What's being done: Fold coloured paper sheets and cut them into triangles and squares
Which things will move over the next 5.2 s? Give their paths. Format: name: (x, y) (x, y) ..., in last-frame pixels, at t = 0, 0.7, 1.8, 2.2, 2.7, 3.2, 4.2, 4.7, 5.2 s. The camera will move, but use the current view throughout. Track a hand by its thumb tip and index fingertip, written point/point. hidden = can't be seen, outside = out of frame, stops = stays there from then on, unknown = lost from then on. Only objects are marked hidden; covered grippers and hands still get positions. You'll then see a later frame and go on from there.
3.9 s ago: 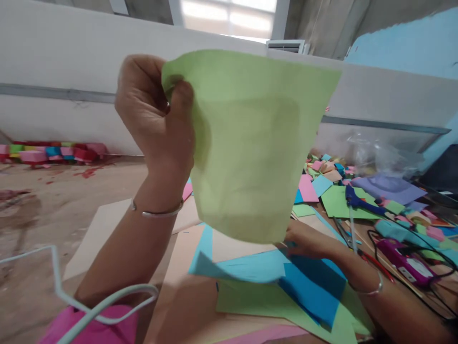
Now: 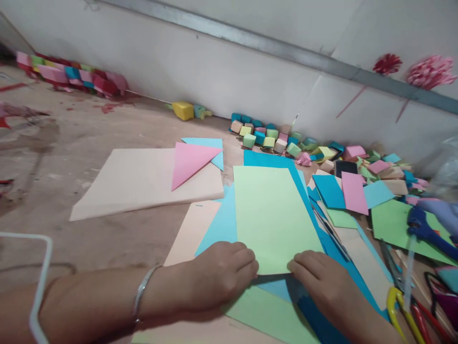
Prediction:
light green paper sheet: (273, 218) (273, 231) (274, 240) (273, 239) (273, 236) (270, 243) (271, 238) (268, 238) (268, 244)
left hand: (244, 271)/(252, 276) (233, 296)/(238, 300) (247, 186)/(248, 175) (247, 189)/(248, 174) (250, 184)/(248, 179) (251, 184)/(247, 180) (250, 182)/(250, 175) (249, 183)/(247, 176) (245, 181)/(248, 179)
right hand: (301, 270)/(289, 270) (309, 284)/(297, 292) (288, 187)/(284, 176) (287, 191)/(285, 179) (289, 187)/(289, 182) (294, 182)/(293, 187) (297, 185)/(293, 183) (295, 186)/(292, 181) (298, 191)/(295, 193)

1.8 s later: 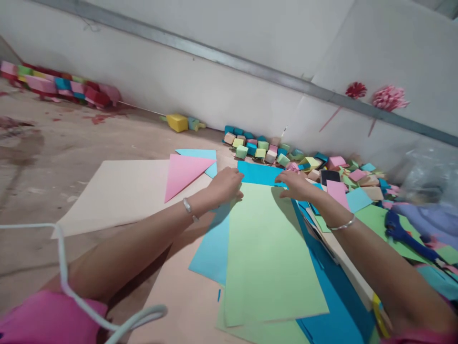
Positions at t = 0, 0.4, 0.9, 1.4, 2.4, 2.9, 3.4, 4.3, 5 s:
light green paper sheet: (268, 248) (267, 248) (267, 245) (264, 251) (265, 246) (263, 247) (263, 253) (263, 259) (263, 258)
left hand: (241, 195)/(242, 184) (241, 198)/(241, 183) (244, 193)/(241, 189) (245, 193)/(241, 189) (243, 191)/(243, 184) (243, 192)/(240, 185) (239, 190)/(241, 189) (242, 196)/(235, 199) (253, 204)/(264, 197)
right hand: (280, 196)/(275, 184) (279, 199)/(276, 188) (281, 195)/(280, 191) (285, 190)/(285, 195) (288, 194)/(284, 191) (286, 194)/(283, 189) (289, 199)/(286, 200) (284, 203)/(284, 208) (287, 209)/(274, 198)

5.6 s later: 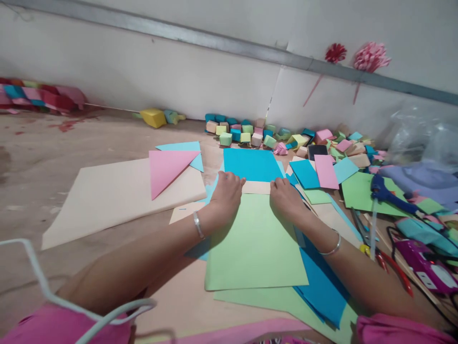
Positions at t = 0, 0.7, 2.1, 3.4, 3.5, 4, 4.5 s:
light green paper sheet: (256, 239) (251, 236) (263, 230) (266, 214) (267, 216) (264, 213) (260, 211)
pale peach paper sheet: (256, 188) (249, 187) (207, 213) (197, 183) stops
left hand: (233, 192)/(244, 183) (215, 181)/(216, 183) (194, 157)/(181, 164) (223, 189)/(224, 179) (224, 192)/(227, 178) (233, 196)/(236, 185) (228, 196)/(235, 190)
right hand: (277, 192)/(272, 190) (283, 194)/(278, 193) (272, 296)/(260, 273) (292, 271)/(278, 269) (294, 267)/(280, 266) (246, 196)/(240, 195) (243, 196)/(242, 201)

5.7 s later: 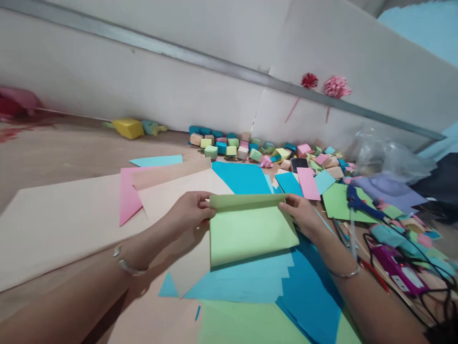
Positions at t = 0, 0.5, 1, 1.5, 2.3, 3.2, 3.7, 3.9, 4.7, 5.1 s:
light green paper sheet: (250, 227) (250, 230) (253, 227) (254, 230) (247, 239) (245, 239) stops
left hand: (218, 215)/(222, 206) (221, 211)/(220, 210) (223, 215)/(222, 213) (218, 215)/(216, 218) (226, 225)/(239, 231) (249, 242)/(259, 224) (247, 263)/(260, 222) (247, 260)/(260, 222) (249, 245)/(254, 228) (249, 256)/(248, 239)
right hand: (278, 205)/(275, 199) (279, 205)/(279, 201) (279, 204)/(278, 201) (279, 210)/(276, 206) (273, 216)/(270, 196) (267, 229)/(264, 234) (288, 258)/(285, 268) (275, 264)/(269, 270) (271, 240)/(264, 235) (272, 241)/(264, 229)

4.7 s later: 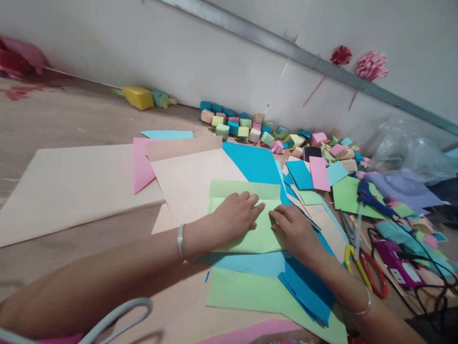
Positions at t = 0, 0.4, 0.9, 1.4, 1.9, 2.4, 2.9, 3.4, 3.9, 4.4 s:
left hand: (255, 224)/(261, 209) (254, 234)/(253, 219) (252, 235)/(254, 215) (255, 234)/(264, 215) (254, 234)/(263, 215) (273, 245)/(263, 216) (244, 253)/(244, 216) (204, 242)/(224, 211) (255, 254)/(262, 221) (206, 247)/(214, 216)
right hand: (276, 223)/(270, 217) (277, 223)/(270, 212) (276, 221)/(270, 209) (257, 269)/(256, 233) (299, 276)/(296, 243) (271, 232)/(269, 237) (271, 230)/(271, 238) (271, 231)/(271, 239) (270, 232)/(269, 240) (269, 250)/(265, 249)

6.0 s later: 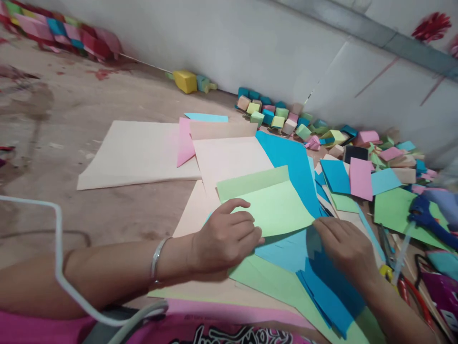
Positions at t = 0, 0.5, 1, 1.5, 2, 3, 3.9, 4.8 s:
light green paper sheet: (265, 204) (265, 205) (277, 202) (278, 204) (279, 204) (279, 205) (278, 206) (276, 208)
left hand: (266, 238)/(260, 238) (267, 241)/(260, 238) (252, 232)/(245, 232) (242, 217)/(241, 227) (245, 214)/(245, 223) (248, 215)/(241, 223) (247, 217)/(243, 222) (258, 243)/(259, 237)
right hand: (319, 230)/(309, 223) (326, 224)/(315, 217) (291, 233)/(283, 233) (292, 217)/(295, 226) (293, 216)/(297, 225) (295, 214)/(296, 221) (293, 216)/(295, 224) (293, 214)/(295, 225)

